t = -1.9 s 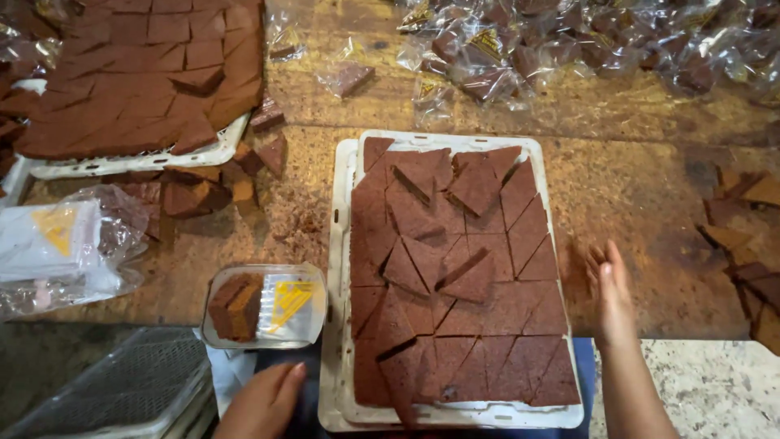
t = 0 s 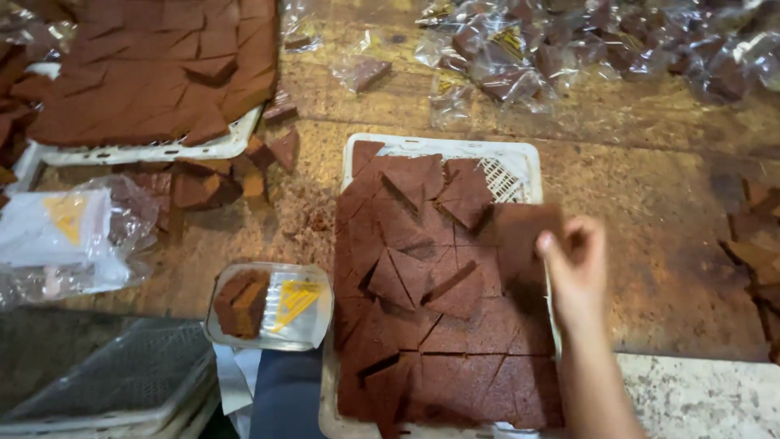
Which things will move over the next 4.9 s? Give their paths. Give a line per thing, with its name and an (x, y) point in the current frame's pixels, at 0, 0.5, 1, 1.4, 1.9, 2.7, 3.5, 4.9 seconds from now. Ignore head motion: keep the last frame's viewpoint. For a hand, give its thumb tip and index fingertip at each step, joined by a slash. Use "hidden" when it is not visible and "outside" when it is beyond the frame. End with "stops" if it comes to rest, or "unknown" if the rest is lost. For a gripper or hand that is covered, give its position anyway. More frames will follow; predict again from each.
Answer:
triangular brown cake piece: (524, 234) (444, 350) (452, 328) (436, 329) (459, 324) (449, 50) hidden hidden
triangular brown cake piece: (457, 293) (457, 293) (457, 293) (457, 293) (457, 293) (438, 292) hidden hidden
clear wrapper with yellow label: (296, 305) (296, 305) (296, 305) (294, 299) (295, 303) (447, 57) hidden hidden
clear wrapper with yellow label: hidden hidden hidden hidden hidden (294, 306) (373, 324) (473, 96)
right hand: (544, 237)/(570, 228) (453, 361)/(460, 345) (458, 343)/(459, 317) (439, 350)/(435, 324) (476, 337)/(470, 311) (458, 308)/(447, 241) (411, 359)/(389, 304) (434, 283)/(454, 231)

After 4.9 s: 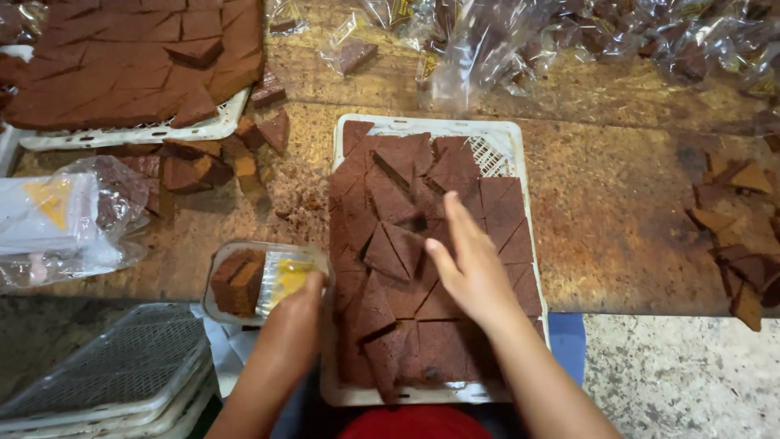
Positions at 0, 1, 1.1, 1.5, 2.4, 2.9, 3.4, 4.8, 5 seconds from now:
triangular brown cake piece: (383, 254) (375, 305) hidden hidden hidden hidden hidden hidden hidden
triangular brown cake piece: (406, 245) (406, 245) (400, 246) (383, 247) hidden hidden hidden hidden hidden
triangular brown cake piece: (374, 311) (374, 311) (374, 311) (374, 311) (366, 321) (362, 327) (377, 299) hidden hidden
clear wrapper with yellow label: (292, 278) (327, 249) (360, 252) (453, 29) hidden hidden hidden hidden hidden
clear wrapper with yellow label: hidden hidden (294, 286) (295, 275) (366, 276) hidden hidden hidden hidden
clear wrapper with yellow label: hidden hidden hidden hidden (295, 285) (292, 278) (326, 271) (409, 315) (406, 310)
left hand: (312, 316)/(322, 297) (360, 310)/(378, 252) (392, 340)/(422, 297) (316, 302)/(312, 308) (384, 344)/(407, 301) (326, 305)/(323, 295) (350, 321)/(368, 265) (382, 311)/(387, 310) (385, 315)/(396, 299)
right hand: (429, 244)/(447, 196) (399, 327)/(369, 272) (408, 308)/(382, 256) (373, 257)/(399, 203) (374, 310)/(347, 255) (369, 333)/(347, 315) (427, 338)/(379, 289) (447, 309)/(425, 294) (436, 311)/(437, 286)

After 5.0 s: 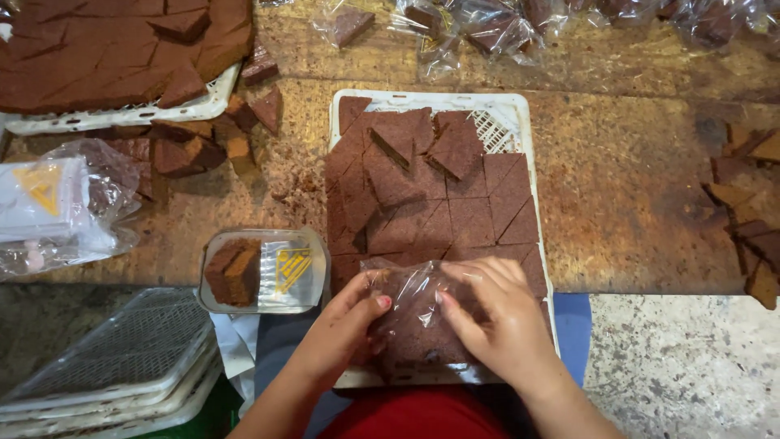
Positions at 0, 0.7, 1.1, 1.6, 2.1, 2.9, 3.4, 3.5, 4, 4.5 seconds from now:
triangular brown cake piece: (387, 346) (387, 346) (387, 346) (386, 343) (421, 311) hidden hidden hidden hidden hidden
triangular brown cake piece: (455, 149) (455, 149) (455, 149) (455, 149) (455, 149) (458, 150) (442, 206) (433, 242) hidden hidden
clear plastic tub: (263, 270) (263, 270) (263, 270) (261, 248) stops
clear wrapper with yellow label: (408, 296) (423, 309) hidden hidden hidden hidden hidden hidden hidden hidden
clear wrapper with yellow label: hidden (289, 267) (300, 254) (297, 223) (359, 233) hidden hidden hidden hidden hidden
clear wrapper with yellow label: hidden hidden hidden hidden (287, 242) (300, 231) (287, 233) (293, 237) (392, 263) hidden
left hand: (387, 300)/(398, 283) (397, 309)/(410, 301) (325, 277)/(310, 278) (298, 246)/(313, 232) (408, 318)/(415, 261) (340, 268)/(324, 265) (318, 262)/(316, 256) (327, 269)/(331, 245) (432, 340)/(460, 299) (322, 271)/(326, 269)
right hand: (440, 296)/(440, 271) (437, 327)/(450, 340) (454, 278)/(438, 274) (418, 360)/(395, 348) (445, 324)/(412, 270) (453, 142)/(472, 109) (450, 215)/(474, 200) (441, 248)/(460, 232) (430, 311)/(426, 310) (426, 288)/(435, 223)

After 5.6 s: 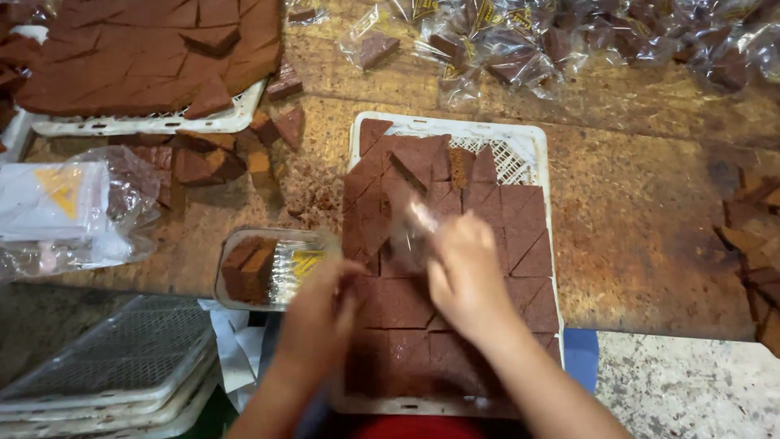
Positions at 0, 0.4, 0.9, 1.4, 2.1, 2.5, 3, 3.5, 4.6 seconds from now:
triangular brown cake piece: (406, 228) (405, 235) (376, 271) (423, 255) hidden hidden hidden hidden hidden
triangular brown cake piece: hidden hidden hidden hidden (389, 371) (436, 297) (386, 318) (424, 257) hidden
triangular brown cake piece: hidden hidden hidden hidden (373, 247) (373, 247) (373, 247) (373, 247) (419, 293)
clear wrapper with yellow label: (301, 266) (309, 264) (314, 251) (345, 269) hidden hidden hidden hidden hidden
clear wrapper with yellow label: hidden hidden hidden hidden (319, 265) (390, 319) (363, 312) (422, 255) hidden
left hand: (349, 296)/(363, 275) (324, 295)/(332, 283) (363, 288)/(373, 243) (391, 326)/(411, 295) (321, 290)/(335, 251) (386, 336)/(407, 291) (353, 326)/(386, 289) (335, 297)/(356, 275) (291, 295)/(307, 259)
right hand: (442, 261)/(433, 253) (408, 263)/(405, 201) (382, 300)/(373, 262) (410, 280)/(437, 276) (385, 400)/(381, 344) (456, 320)/(442, 289) (419, 342)/(399, 325) (451, 253)/(426, 205) (427, 302)/(432, 282)

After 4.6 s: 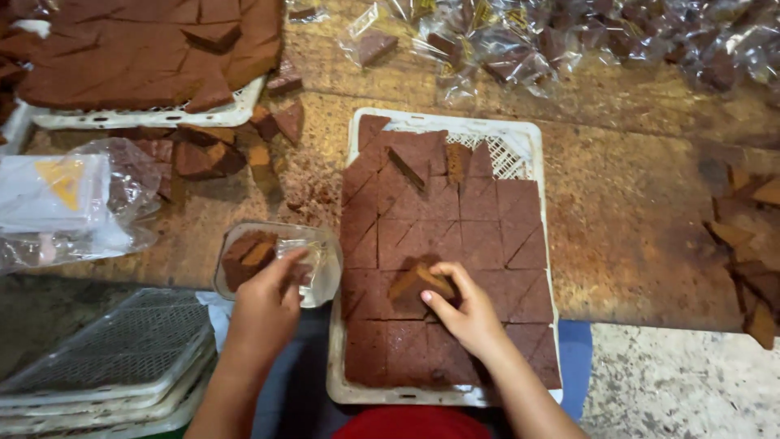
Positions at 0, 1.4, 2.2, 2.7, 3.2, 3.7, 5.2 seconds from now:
triangular brown cake piece: (394, 238) (396, 233) (471, 270) (443, 295) (432, 301) (546, 103) hidden
triangular brown cake piece: hidden hidden (443, 278) (437, 283) (429, 289) (418, 297) hidden
triangular brown cake piece: hidden hidden hidden (447, 242) (447, 242) (447, 242) (424, 242)
clear wrapper with yellow label: hidden (306, 260) (306, 259) (416, 331) (373, 251) (510, 158) hidden
left hand: (292, 286)/(308, 250) (325, 284)/(333, 269) (327, 291)/(329, 287) (422, 322)/(427, 311) (404, 335)/(421, 280) (345, 286)/(329, 258) (317, 287)/(321, 282)
right hand: (425, 293)/(430, 274) (383, 261)/(400, 219) (504, 280)/(503, 262) (474, 312)/(465, 295) (459, 332)/(449, 310) (501, 282)/(523, 230) (419, 270)/(427, 234)

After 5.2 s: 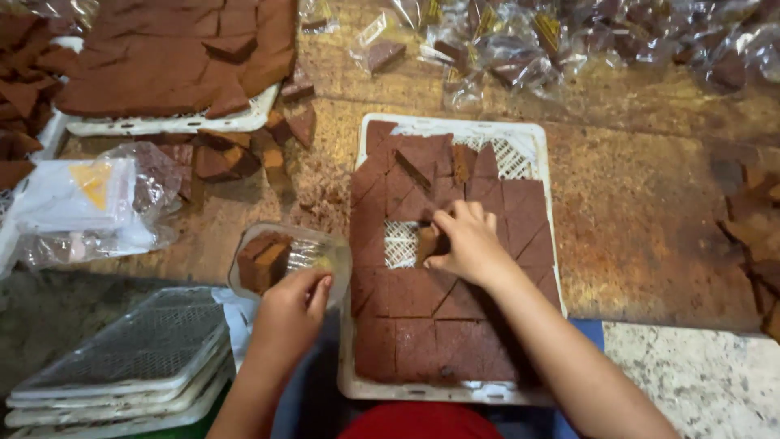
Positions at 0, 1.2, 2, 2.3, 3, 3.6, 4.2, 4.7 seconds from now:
triangular brown cake piece: hidden (451, 236) (419, 303) (409, 299) hidden hidden hidden hidden
triangular brown cake piece: hidden (446, 286) (446, 286) (446, 286) (446, 286) (399, 295) (458, 293) hidden
clear wrapper with yellow label: hidden (316, 265) (319, 257) (332, 267) (457, 141) hidden hidden hidden
clear wrapper with yellow label: hidden hidden hidden hidden (315, 263) (360, 253) (458, 287) hidden
left hand: (327, 284)/(330, 279) (313, 300)/(317, 295) (308, 278)/(300, 276) (347, 283)/(355, 256) (332, 287)/(338, 269) (370, 307)/(393, 261) (419, 337)/(443, 291) (321, 280)/(322, 271)
right hand: (426, 268)/(433, 234) (468, 253)/(459, 239) (451, 321)/(434, 295) (447, 316)/(426, 291) (480, 260)/(493, 201) (415, 337)/(407, 288) (487, 298)/(456, 264) unknown

